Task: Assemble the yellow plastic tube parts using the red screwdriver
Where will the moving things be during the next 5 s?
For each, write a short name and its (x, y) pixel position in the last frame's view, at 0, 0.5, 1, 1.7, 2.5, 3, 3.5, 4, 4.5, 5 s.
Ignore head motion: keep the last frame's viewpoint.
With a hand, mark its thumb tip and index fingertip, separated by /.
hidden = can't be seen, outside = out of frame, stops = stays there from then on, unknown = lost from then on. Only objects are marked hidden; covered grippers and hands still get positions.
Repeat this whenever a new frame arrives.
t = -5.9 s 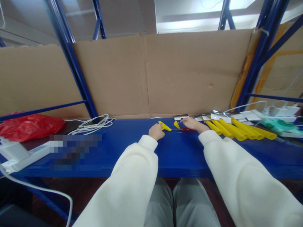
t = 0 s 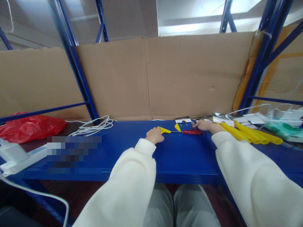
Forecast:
yellow T-shaped scraper body: (163, 131) (163, 131) (162, 130) (160, 128) (162, 127) (165, 127) (170, 126) (170, 124) stops
red-handled screwdriver: (186, 132) (186, 132) (186, 132) (184, 132) (194, 134) (191, 136) (188, 137) stops
left hand: (160, 137)/(161, 130) (160, 136)/(160, 130) (159, 135)/(159, 128) (160, 130)/(157, 125) (160, 135)/(163, 129) (167, 132)/(166, 125) (171, 131)/(170, 126) (172, 129)/(170, 124) stops

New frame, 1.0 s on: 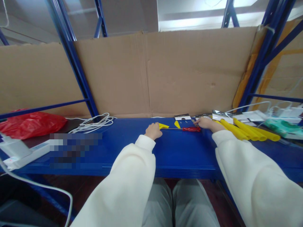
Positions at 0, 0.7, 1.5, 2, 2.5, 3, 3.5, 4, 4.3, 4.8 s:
yellow T-shaped scraper body: (161, 127) (160, 125) (162, 125) (165, 124) (169, 123) stops
red-handled screwdriver: (185, 129) (183, 129) (193, 131) (190, 133) (187, 134) stops
left hand: (159, 132)/(159, 125) (159, 127)/(156, 122) (160, 132)/(162, 126) (167, 129)/(165, 123) (171, 128)/(170, 123) (171, 126)/(170, 121) (170, 126)/(171, 123) (170, 126)/(170, 122) (170, 127)/(169, 121) (169, 127)/(171, 122)
right hand: (196, 124)/(191, 125) (183, 132)/(187, 133) (202, 133)/(198, 133) (198, 134)/(193, 134) (192, 133)/(187, 133) (193, 133)/(186, 132) stops

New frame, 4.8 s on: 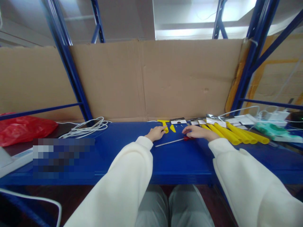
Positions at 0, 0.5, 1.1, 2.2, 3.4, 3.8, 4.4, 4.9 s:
yellow scraper with tube handle: (226, 132) (226, 132) (226, 132) (226, 132) hidden (219, 124) (191, 116) (179, 120)
black and white packaging card: (214, 119) (214, 119) (214, 119) (214, 119) hidden (214, 118) (187, 109) (174, 113)
left hand: (165, 131)/(167, 126) (166, 131)/(168, 127) (166, 131)/(168, 127) (166, 130)/(166, 128) (164, 129)/(166, 124) (164, 129)/(166, 125) (171, 127)/(169, 116) (173, 123)/(174, 127)

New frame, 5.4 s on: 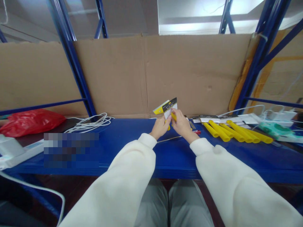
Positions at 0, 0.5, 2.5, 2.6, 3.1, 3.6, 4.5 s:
yellow scraper with tube handle: (173, 116) (172, 119) (175, 123) (174, 123) (174, 123) (174, 123) (175, 121)
black and white packaging card: (170, 108) (167, 109) (170, 113) (170, 113) (171, 114) (171, 115) (173, 114)
left hand: (170, 115)/(172, 114) (164, 112)/(168, 115) (170, 117)/(172, 119) (168, 118)/(171, 118) (170, 117)/(170, 118) (165, 111)/(170, 115) (171, 116)/(170, 115)
right hand: (171, 117)/(169, 108) (175, 116)/(176, 110) (172, 117)/(176, 115) (173, 116)/(177, 117) (175, 113)/(174, 117) (177, 110)/(178, 118) (178, 110)/(176, 116)

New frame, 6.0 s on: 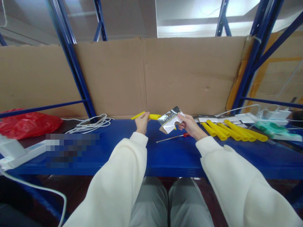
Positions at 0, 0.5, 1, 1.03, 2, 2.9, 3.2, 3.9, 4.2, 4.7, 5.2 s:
yellow scraper with tube handle: (151, 117) (152, 120) (151, 120) (151, 120) (156, 121) (159, 122) (161, 124) (162, 124) (161, 124) (161, 121) (153, 124)
black and white packaging card: (171, 119) (175, 113) (178, 116) (178, 116) (180, 117) (179, 119) (179, 120) (180, 118) stops
left hand: (149, 112)/(149, 113) (151, 115)/(150, 111) (150, 115)/(147, 112) (150, 115)/(147, 112) (155, 117)/(153, 113) (159, 117)/(158, 115) (161, 118)/(159, 116) (161, 118)/(160, 116) (160, 117)/(161, 116) (162, 118)/(161, 111) (157, 121)/(156, 114)
right hand: (176, 113)/(179, 119) (178, 114)/(181, 114) (182, 112)/(186, 113) (182, 112)/(186, 113) (186, 112)/(187, 114) (183, 117)/(181, 117) (181, 120)/(182, 121) (183, 116)/(186, 118) (185, 114)/(186, 116) (191, 117)/(191, 120) (189, 121)/(188, 126)

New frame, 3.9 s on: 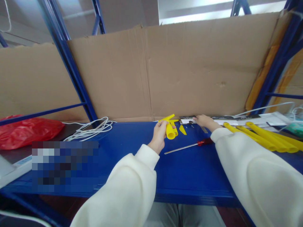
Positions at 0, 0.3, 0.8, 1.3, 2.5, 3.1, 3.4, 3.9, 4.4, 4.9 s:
red-handled screwdriver: (197, 144) (197, 144) (197, 144) (197, 144) (199, 144) (198, 143) (198, 144) (200, 137) (201, 134) (201, 135)
yellow scraper with tube handle: (169, 128) (168, 128) (169, 126) (160, 129) (153, 136) (155, 145) (155, 145) (155, 145) stops
left hand: (168, 122)/(167, 119) (168, 120)/(168, 119) (171, 122)/(169, 113) (164, 126)/(163, 116) (156, 124)/(156, 122) (166, 137)/(164, 137) (167, 136)/(164, 137) (167, 137)/(164, 138) (167, 139)/(166, 140) (166, 138)/(166, 140)
right hand: (193, 117)/(195, 119) (195, 115)/(197, 117) (203, 119)/(203, 122) (202, 124)/(200, 129) (199, 142)/(197, 139) (198, 144)/(196, 140) (197, 145)/(195, 141) (197, 138)/(198, 136) (198, 135)/(199, 133) (199, 135)/(200, 133)

